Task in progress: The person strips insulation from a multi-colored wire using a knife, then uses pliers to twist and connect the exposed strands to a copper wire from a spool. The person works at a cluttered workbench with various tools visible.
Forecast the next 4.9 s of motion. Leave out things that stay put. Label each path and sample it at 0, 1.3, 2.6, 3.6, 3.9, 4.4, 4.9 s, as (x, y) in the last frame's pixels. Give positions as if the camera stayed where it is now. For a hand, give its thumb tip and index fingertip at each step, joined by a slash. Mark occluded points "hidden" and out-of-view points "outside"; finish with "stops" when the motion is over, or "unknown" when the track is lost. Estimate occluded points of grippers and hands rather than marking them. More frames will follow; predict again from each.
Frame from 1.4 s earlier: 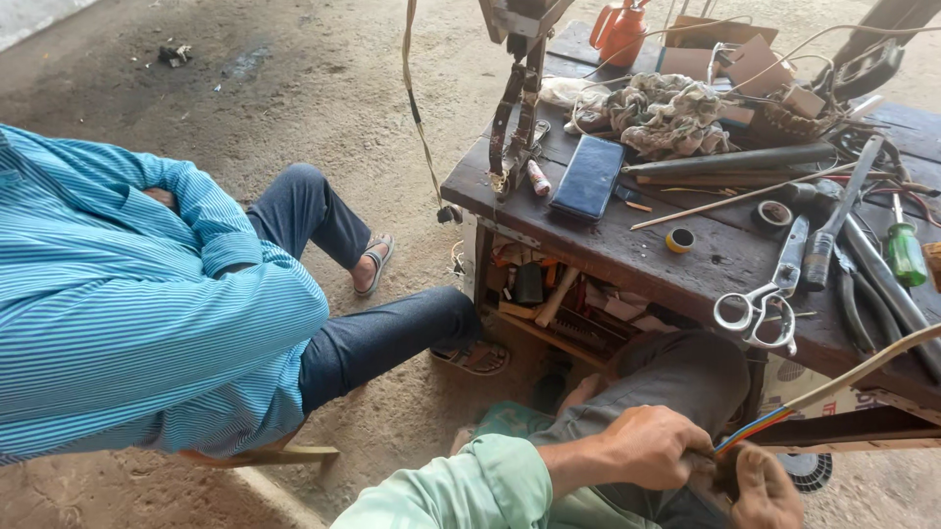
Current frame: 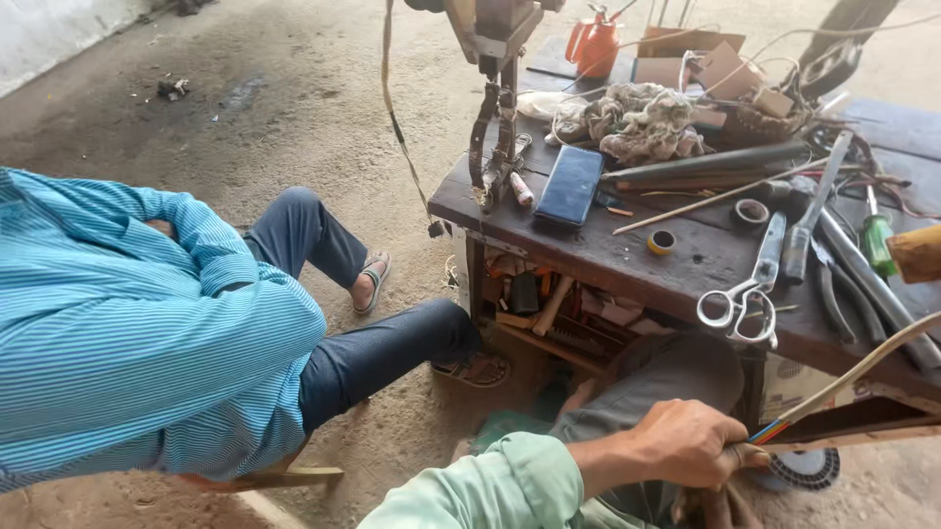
grey cable with red, yellow and blue cores: (838, 384) (821, 392) (883, 399) outside outside (933, 276) (927, 279)
left hand: (765, 459)/(747, 457) (711, 494)/(684, 486) (833, 464)/(886, 466) outside outside outside outside
right hand: (715, 463)/(691, 468) (735, 452)/(717, 452) outside outside outside outside outside

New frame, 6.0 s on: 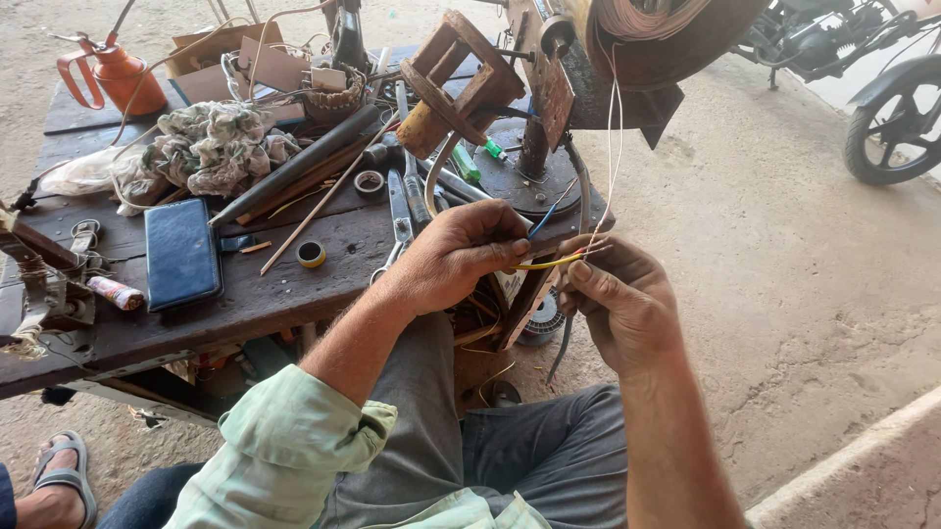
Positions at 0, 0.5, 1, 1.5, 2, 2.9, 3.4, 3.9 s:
grey cable with red, yellow and blue cores: (434, 210) (437, 220) (437, 215) (435, 214) (440, 217) (438, 223) (443, 215) (450, 231)
pair of white-coated copper wire leads: (613, 169) (616, 163) (612, 164) (611, 166) (646, 162) (613, 162) (593, 150) (613, 168)
left hand: (523, 248)/(531, 241) (536, 280)/(541, 259) (536, 264)/(535, 254) (533, 227)/(521, 218) (534, 255)/(554, 238) (543, 247)/(557, 246) (570, 191)/(586, 192) (567, 253)/(585, 231)
right hand: (583, 268)/(577, 250) (576, 262)/(572, 254) (581, 274)/(576, 261) (580, 274)/(576, 264) (638, 268)/(634, 253) (590, 253)/(574, 248) (563, 258)/(536, 262) (586, 264)/(582, 264)

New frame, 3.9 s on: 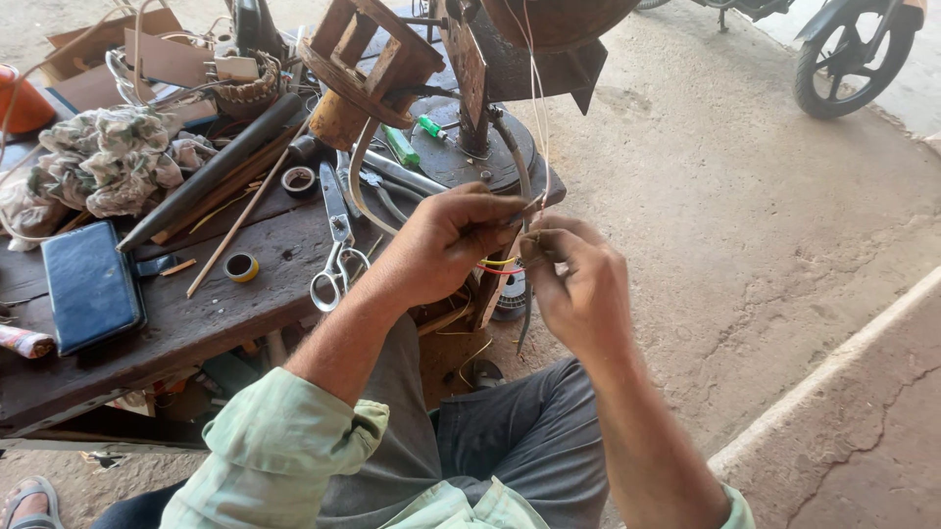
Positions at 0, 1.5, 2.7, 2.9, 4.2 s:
grey cable with red, yellow and blue cores: (379, 223) (373, 239) (389, 251) stops
pair of white-coated copper wire leads: (541, 135) (572, 156) (560, 154) stops
left hand: (507, 232)/(524, 206) (564, 248)/(574, 242) (557, 233)/(564, 219) stops
right hand: (528, 241)/(525, 241) (569, 255)/(588, 224) (593, 227)/(579, 250) (598, 242)/(600, 244) (578, 267)/(596, 240)

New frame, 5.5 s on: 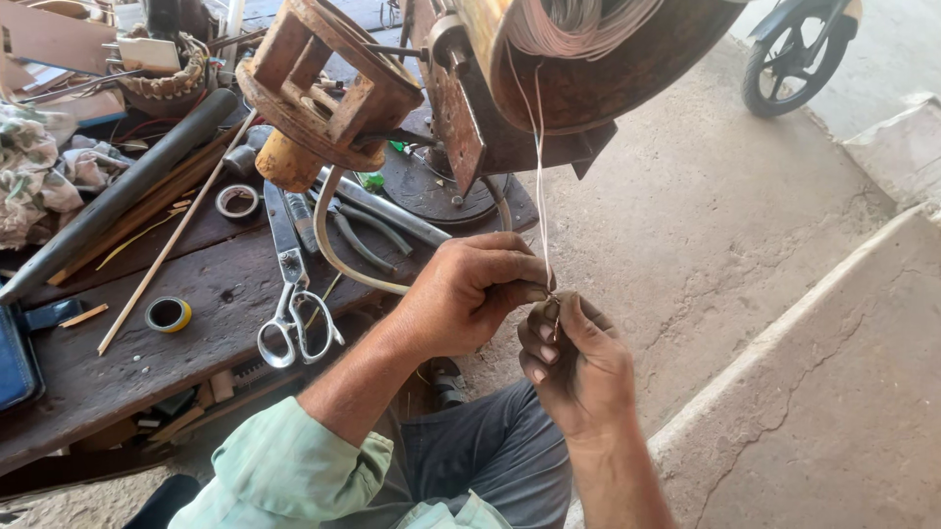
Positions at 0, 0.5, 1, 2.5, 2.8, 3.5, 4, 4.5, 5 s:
grey cable with red, yellow and blue cores: (350, 273) (352, 273) (347, 272) (400, 300) (400, 300) (330, 272) (334, 280) (332, 279) (338, 273)
dark-handled pliers: (360, 231) (360, 231) (360, 231) (333, 232) (357, 268) (535, 394) (562, 392) (542, 375) (539, 399)
pair of white-coated copper wire leads: (540, 184) (545, 178) (538, 180) (441, 264) (441, 264) (558, 191) (520, 200) (519, 196) (533, 197)
left hand: (540, 289)/(547, 278) (543, 291)/(548, 280) (538, 295)/(544, 283) (286, 360)/(286, 358) (323, 369)/(316, 364) (490, 320)/(494, 287) (489, 303)/(500, 310) (496, 309)/(506, 304) (499, 311)/(509, 304)
right hand: (578, 310)/(556, 320) (554, 318)/(572, 302) (583, 301)/(560, 326) (357, 258)/(372, 245) (397, 302)/(417, 291) (493, 423)/(490, 415) (534, 427)/(527, 403) (521, 416)/(512, 408) (559, 424)/(516, 448)

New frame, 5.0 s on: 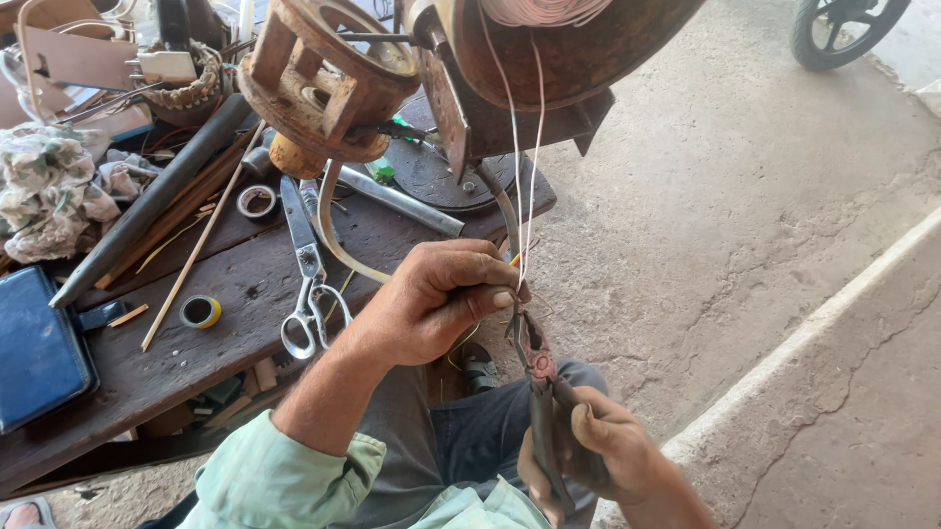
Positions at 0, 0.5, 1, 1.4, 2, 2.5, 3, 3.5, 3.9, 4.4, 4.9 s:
dark-handled pliers: (543, 388) (578, 358) (562, 347) (546, 375) (557, 351) (555, 350) (558, 347) (545, 372) (558, 343) (553, 345) (547, 353)
left hand: (511, 297)/(522, 290) (520, 292)/(530, 279) (527, 292)/(532, 280) (520, 295)/(530, 288) (528, 288)/(532, 276) (528, 286)/(532, 274) (526, 290)/(530, 278) (520, 288)/(530, 282) (526, 293)/(532, 281) (525, 288)/(532, 278) (526, 284)/(532, 274)
right hand: (582, 412)/(539, 437) (550, 390)/(583, 348) (537, 372)/(573, 344) (592, 402)/(564, 428) (539, 383)/(572, 349) (535, 377)/(574, 347) (539, 376)/(577, 351) (598, 384)/(557, 409) (541, 386)/(563, 353) (532, 376)/(561, 350) (546, 393)/(530, 387)

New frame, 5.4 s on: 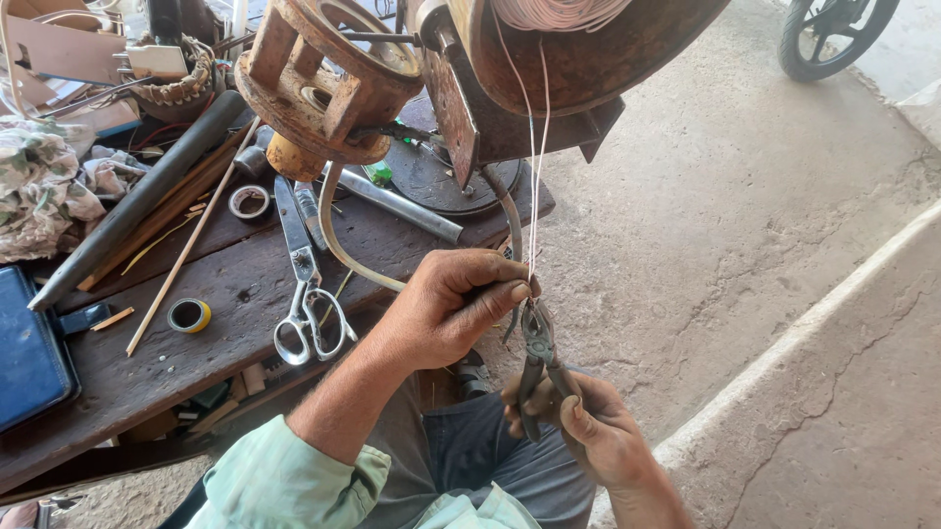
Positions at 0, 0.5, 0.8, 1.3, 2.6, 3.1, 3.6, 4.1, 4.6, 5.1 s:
grey cable with red, yellow and blue cores: (357, 267) (356, 266) (357, 267) (352, 284) (340, 284) stops
dark-handled pliers: (541, 361) (539, 374) (542, 362) (567, 334) (522, 341) (525, 340) (522, 341) (530, 345) (518, 349) (500, 396)
left hand: (523, 293)/(532, 289) (521, 294)/(530, 289) (519, 295)/(530, 289) (513, 360)/(492, 254) (496, 372)/(487, 283) (501, 366)/(491, 281) (502, 367)/(491, 282) (504, 371)/(492, 283) (494, 372)/(487, 285) (478, 358)/(486, 284)
right hand: (576, 402)/(535, 410) (572, 403)/(531, 431) (529, 405)/(517, 375) (573, 376)/(549, 352) (564, 379)/(533, 384) (567, 374)/(541, 386) (544, 379)/(539, 384) (532, 386)/(531, 386) (547, 375)/(517, 377) (495, 426)/(481, 407)

